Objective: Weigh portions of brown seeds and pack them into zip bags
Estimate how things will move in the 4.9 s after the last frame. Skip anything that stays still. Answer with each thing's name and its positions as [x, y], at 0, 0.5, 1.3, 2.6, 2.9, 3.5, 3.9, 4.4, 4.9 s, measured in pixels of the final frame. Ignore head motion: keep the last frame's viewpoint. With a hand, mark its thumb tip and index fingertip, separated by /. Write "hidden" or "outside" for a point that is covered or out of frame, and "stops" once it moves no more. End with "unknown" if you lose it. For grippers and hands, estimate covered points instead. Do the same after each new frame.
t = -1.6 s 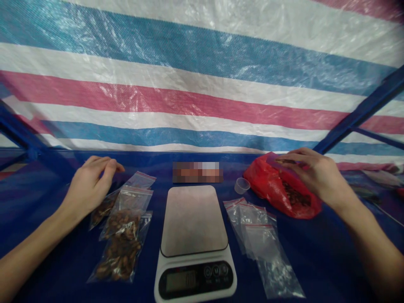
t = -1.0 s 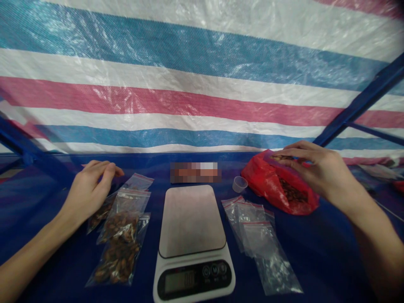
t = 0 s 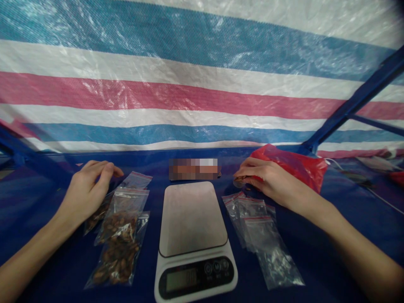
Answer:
right hand: [243, 177]/[235, 183] [248, 176]/[236, 179] [237, 178]/[234, 181] [246, 177]/[238, 179] [241, 166]/[237, 164] [250, 194]/[240, 190] [245, 189]/[244, 192] [246, 187]/[246, 189] [246, 172]/[248, 174]

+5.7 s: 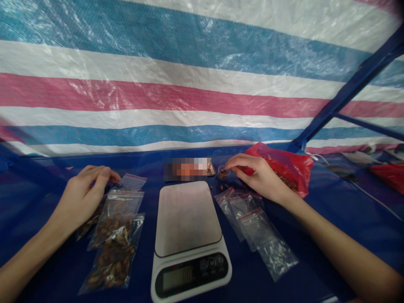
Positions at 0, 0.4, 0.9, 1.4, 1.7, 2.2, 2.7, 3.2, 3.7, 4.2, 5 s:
right hand: [234, 167]/[227, 171] [233, 183]/[228, 186] [223, 187]/[217, 187] [215, 191]/[209, 189] [220, 189]/[207, 188] [221, 191]/[211, 191] [225, 165]/[226, 169] [223, 162]/[225, 163] [220, 184]/[213, 184] [229, 170]/[224, 171] [266, 175]/[258, 172]

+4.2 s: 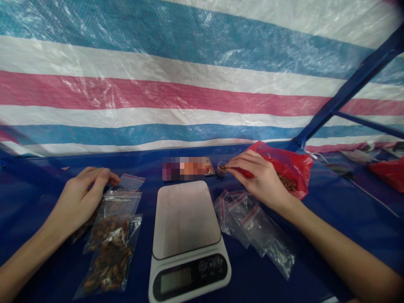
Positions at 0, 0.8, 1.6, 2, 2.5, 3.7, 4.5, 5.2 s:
right hand: [228, 170]/[223, 171] [265, 174]/[257, 171] [228, 165]/[222, 171] [229, 160]/[225, 162] [244, 176]/[243, 181] unknown

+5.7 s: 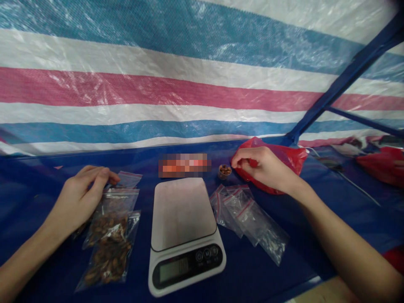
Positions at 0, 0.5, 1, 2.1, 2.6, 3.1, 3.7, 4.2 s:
small clear plastic cup: [225, 173] [225, 173] [225, 173] [188, 196] [186, 202] stops
clear zip bag with red seal: [241, 208] [241, 208] [241, 208] [241, 208] [241, 208] [242, 203] [184, 161] hidden
left hand: [110, 172]/[117, 181] [110, 172]/[118, 181] [107, 171]/[117, 181] [108, 172]/[117, 181] [111, 172]/[120, 182] [102, 170]/[115, 180] [201, 178]/[205, 136] [173, 136]/[184, 131]
right hand: [244, 164]/[236, 170] [254, 271]/[255, 294] [244, 280]/[244, 291] [186, 203]/[174, 174] [247, 203]/[236, 195] [237, 182]/[238, 187] [208, 148]/[204, 155] [182, 140]/[156, 143]

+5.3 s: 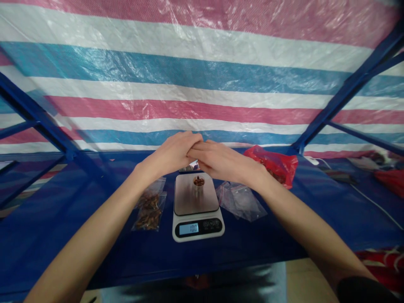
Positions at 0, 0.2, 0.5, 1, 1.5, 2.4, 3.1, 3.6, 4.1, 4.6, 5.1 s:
small clear plastic cup: [198, 185] [198, 185] [198, 185] [201, 182] [190, 176] [213, 150] [228, 168] stops
clear zip bag with red seal: [194, 163] [193, 166] [190, 169] [187, 174] [184, 179] [167, 175] [168, 176] [188, 184] [197, 189] [198, 193] [198, 195]
left hand: [192, 152]/[197, 151] [185, 161]/[185, 162] [180, 173]/[182, 170] [185, 179]/[186, 177] [184, 179]/[187, 175] [182, 163]/[179, 164] [180, 159]/[175, 161] [186, 163]/[184, 171] [191, 169]/[191, 177] [199, 174]/[198, 181] [200, 178]/[198, 184]
right hand: [199, 160]/[186, 164] [214, 165]/[206, 166] [202, 191]/[202, 175] [201, 188]/[201, 176] [191, 184]/[193, 174] [216, 150]/[207, 144] [226, 169]/[227, 166] [199, 171]/[200, 180] [204, 169]/[205, 178] [197, 176]/[201, 186] [198, 178]/[202, 188]

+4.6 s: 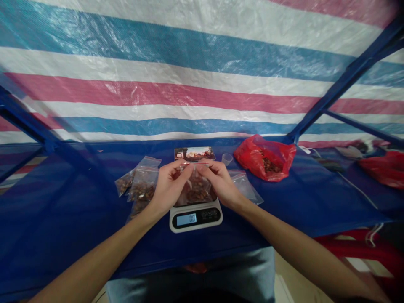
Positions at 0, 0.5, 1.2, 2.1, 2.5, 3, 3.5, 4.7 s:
clear zip bag with red seal: [196, 183] [196, 185] [148, 170] [158, 170] stops
left hand: [197, 164]/[195, 172] [198, 168]/[196, 175] [153, 154]/[150, 152] [145, 153]/[148, 149] stops
right hand: [195, 166]/[199, 176] [196, 168]/[200, 178] [265, 158]/[262, 157] [252, 140]/[249, 140] [228, 155]/[226, 155] [232, 151]/[227, 149] [229, 166]/[229, 167] [259, 160]/[253, 153]

